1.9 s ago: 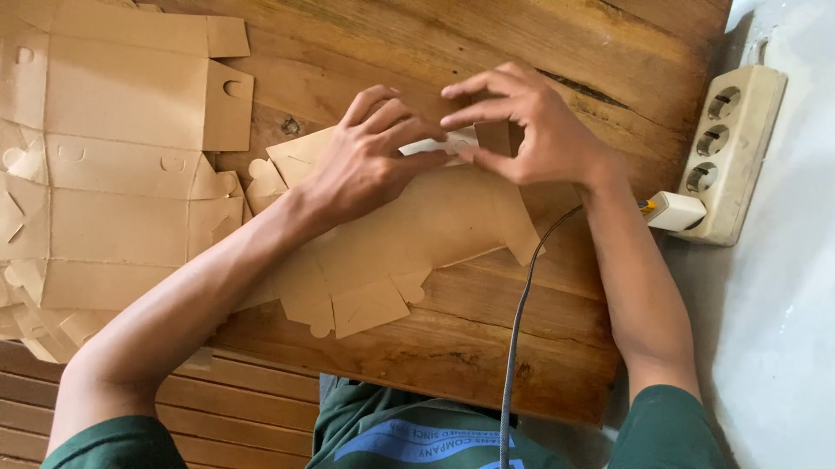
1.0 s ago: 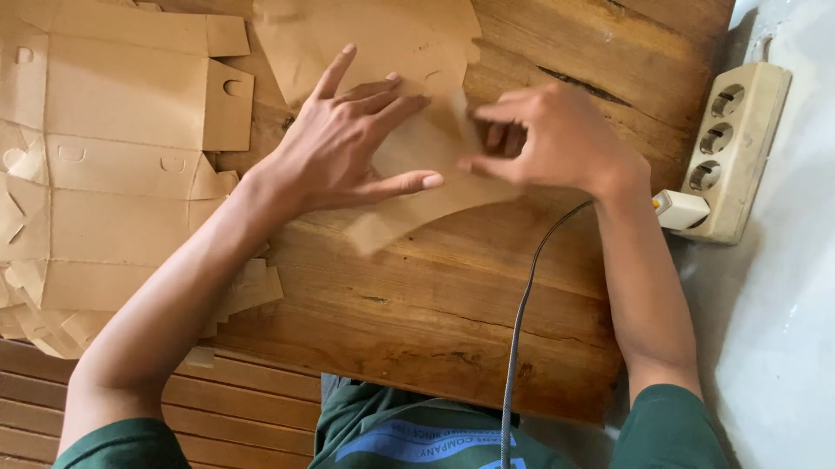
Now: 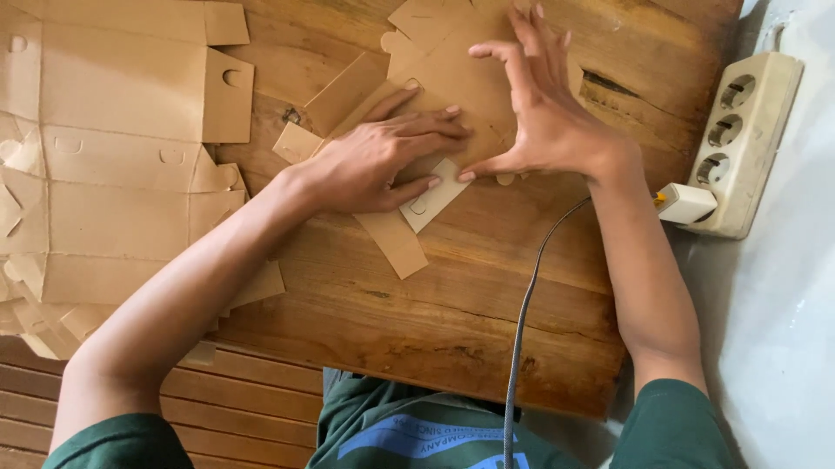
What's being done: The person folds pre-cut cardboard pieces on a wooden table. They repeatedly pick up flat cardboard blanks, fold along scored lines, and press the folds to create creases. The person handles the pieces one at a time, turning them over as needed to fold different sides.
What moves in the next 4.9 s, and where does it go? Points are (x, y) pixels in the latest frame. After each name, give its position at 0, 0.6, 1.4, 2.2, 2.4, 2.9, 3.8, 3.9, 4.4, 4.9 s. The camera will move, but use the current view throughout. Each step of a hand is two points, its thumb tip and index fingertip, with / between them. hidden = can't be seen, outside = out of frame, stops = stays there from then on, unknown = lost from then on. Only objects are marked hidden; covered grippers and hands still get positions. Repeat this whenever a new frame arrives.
left hand: (439, 182)/(464, 148) (437, 177)/(460, 153) (440, 178)/(463, 149) (439, 177)/(462, 151) (441, 178)/(456, 154) (441, 178)/(469, 151) (441, 177)/(465, 147) (441, 177)/(462, 148) (440, 174)/(441, 156) (314, 73)/(372, 90)
right hand: (461, 184)/(471, 52) (422, 220)/(443, 51) (436, 208)/(471, 31) (429, 218)/(460, 34) (419, 234)/(435, 54) (427, 229)/(440, 53) (451, 202)/(473, 27) (438, 211)/(461, 34) (403, 236)/(421, 71) (429, 211)/(431, 159)

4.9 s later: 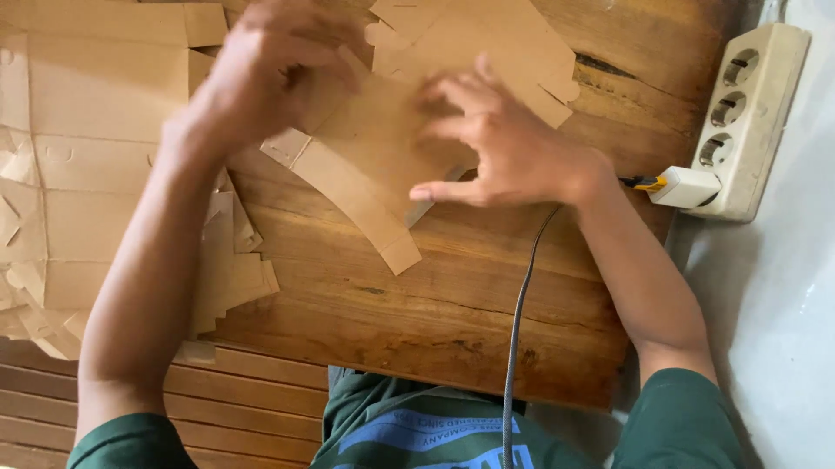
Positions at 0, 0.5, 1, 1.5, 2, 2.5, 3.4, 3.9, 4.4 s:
die-cut brown cardboard box blank: (417, 112) (400, 144) (379, 110) (393, 136) (390, 135) (387, 152) stops
left hand: (296, 70)/(355, 85) (222, 78)/(311, 63) (241, 2)/(252, 56) (320, 18)/outside (409, 128)/(410, 66) (431, 197)/(423, 101) (423, 176)/(434, 73) stops
right hand: (416, 207)/(419, 153) (448, 190)/(447, 176) (535, 18)/(517, 3) (491, 52)/(504, 40) (463, 107)/(478, 152) (444, 169)/(427, 167) (437, 177)/(452, 53) (418, 204)/(432, 58) (428, 191)/(444, 44)

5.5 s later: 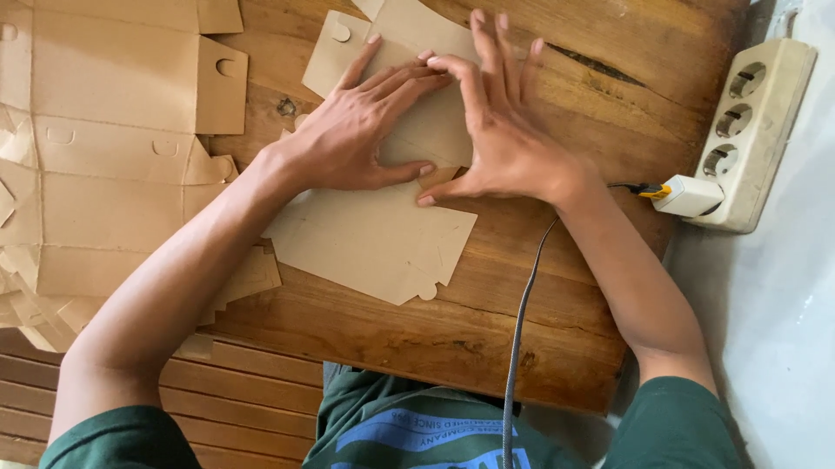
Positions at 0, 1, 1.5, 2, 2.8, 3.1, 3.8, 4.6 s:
die-cut brown cardboard box blank: (395, 152) (397, 152) (398, 152) (397, 152) (389, 150) (385, 149) (426, 159) (426, 156)
left hand: (433, 171)/(445, 70) (435, 170)/(450, 73) (431, 169)/(447, 74) (431, 170)/(446, 73) (294, 112)/(309, 112) (303, 157)/(305, 121) (372, 150)/(376, 122) (371, 162)/(371, 110)
right hand: (415, 211)/(429, 57) (450, 175)/(483, 24) (431, 212)/(445, 44) (428, 208)/(438, 46) (442, 173)/(399, 111) (448, 158)/(410, 96) (426, 193)/(393, 162) (433, 194)/(393, 165)

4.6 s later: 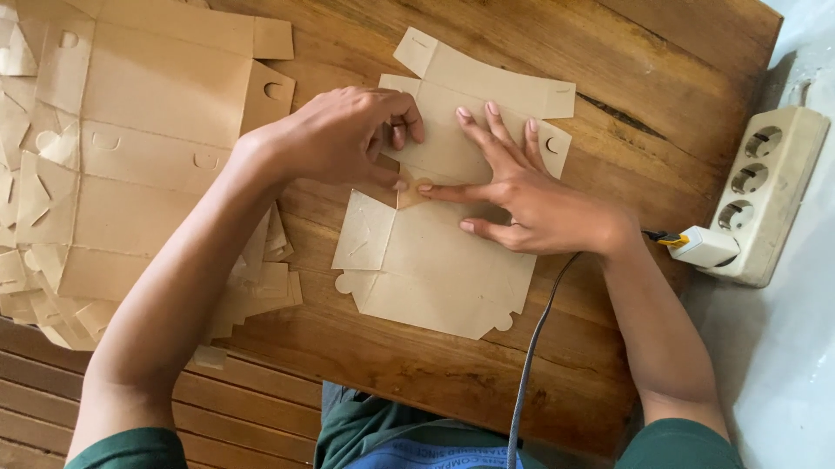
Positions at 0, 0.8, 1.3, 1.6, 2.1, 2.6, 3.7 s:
left hand: (402, 192)/(407, 144) (399, 208)/(414, 138) (395, 179)/(409, 140) (400, 177)/(410, 139) (401, 210)/(413, 139) (398, 191)/(412, 141) (404, 203)/(412, 142)

